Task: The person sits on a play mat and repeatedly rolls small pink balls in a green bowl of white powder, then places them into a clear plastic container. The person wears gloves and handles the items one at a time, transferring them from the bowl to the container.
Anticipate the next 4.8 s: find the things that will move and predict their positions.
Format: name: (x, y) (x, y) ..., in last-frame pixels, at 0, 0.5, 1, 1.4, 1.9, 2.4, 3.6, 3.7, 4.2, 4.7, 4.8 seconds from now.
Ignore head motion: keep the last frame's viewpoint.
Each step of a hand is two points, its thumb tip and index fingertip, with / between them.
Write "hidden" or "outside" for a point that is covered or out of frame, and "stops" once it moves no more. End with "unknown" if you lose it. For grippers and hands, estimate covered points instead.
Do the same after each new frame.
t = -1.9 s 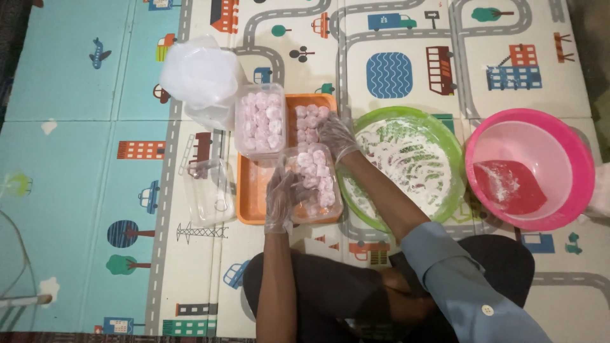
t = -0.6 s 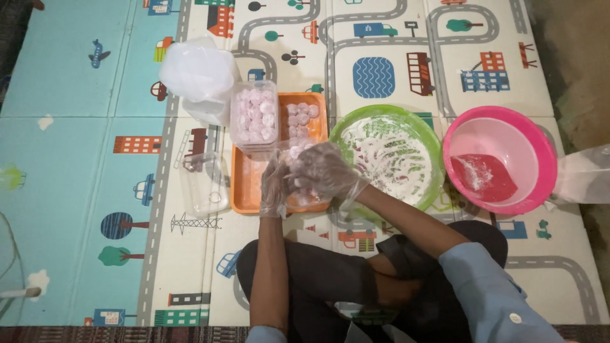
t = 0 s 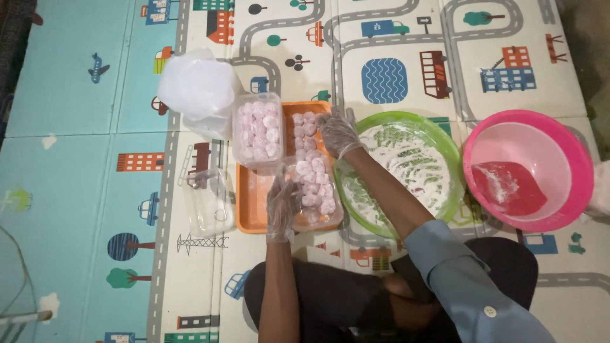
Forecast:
clear plastic container: (312, 193) (312, 191) (311, 189) (313, 188) (312, 186) (314, 191) (319, 182) (320, 181) (320, 180) (324, 184) (324, 184)
powdered pink ball: (320, 120) (319, 122) (318, 138) (306, 200) (310, 205) hidden hidden hidden hidden hidden hidden
left hand: (290, 178)/(284, 168) (290, 177)/(285, 166) (289, 177)/(284, 166) (291, 174)/(286, 165) (290, 177)/(287, 171) (294, 177)/(290, 167) (310, 187)/(302, 170) (310, 186)/(302, 169) (310, 188)/(301, 170) (318, 185)/(307, 172) (321, 189)/(310, 174)
right hand: (328, 131)/(316, 121) (317, 131)/(323, 129) (318, 145)/(321, 142) (324, 188)/(321, 188) (313, 218)/(310, 207) (334, 147)/(331, 132) (307, 118)/(311, 119) (313, 119)/(318, 123) (318, 119)/(318, 116) (307, 166)/(312, 159) (305, 166)/(308, 161)

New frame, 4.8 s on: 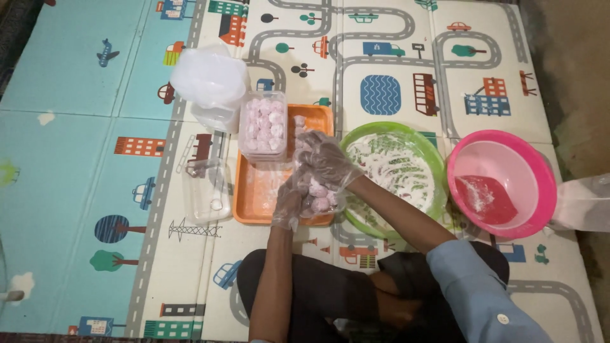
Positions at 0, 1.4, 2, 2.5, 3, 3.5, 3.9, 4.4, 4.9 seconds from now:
clear plastic container: (317, 185) (314, 188) (313, 187) (320, 190) (328, 199) (325, 197) (325, 194) stops
powdered pink ball: (307, 135) (314, 136) (298, 174) hidden hidden hidden hidden hidden hidden
powdered pink ball: (306, 146) (306, 146) (306, 146) (306, 146) (310, 146) (306, 144) (314, 135) (313, 183) hidden
left hand: (315, 188)/(305, 174) (304, 189)/(300, 175) (306, 190)/(299, 179) (314, 194)/(307, 183) (327, 197)/(315, 183) (320, 195)/(311, 180) (321, 195)/(312, 183) stops
right hand: (301, 165)/(304, 161) (316, 137)/(322, 140) (303, 168)/(306, 166) (312, 156)/(314, 152) (313, 153)/(315, 152) (316, 152)/(320, 153) (317, 145)/(320, 143) (311, 191)/(312, 180) (317, 166)/(314, 145)

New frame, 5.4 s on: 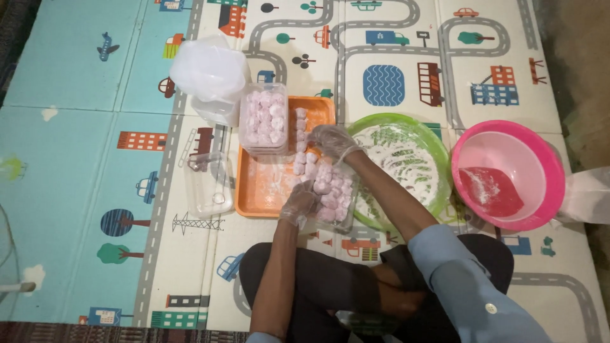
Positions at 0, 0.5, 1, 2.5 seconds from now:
clear plastic container: (330, 195) (329, 192) (330, 188) (320, 181)
powdered pink ball: (313, 138) (311, 138) (314, 126) (314, 193)
left hand: (323, 202)/(325, 186) (319, 199)/(315, 183) (328, 192)/(325, 177) (312, 174)/(309, 176)
right hand: (314, 146)/(311, 141) (316, 148)/(314, 143) (316, 134)/(320, 131) (310, 209)/(311, 182)

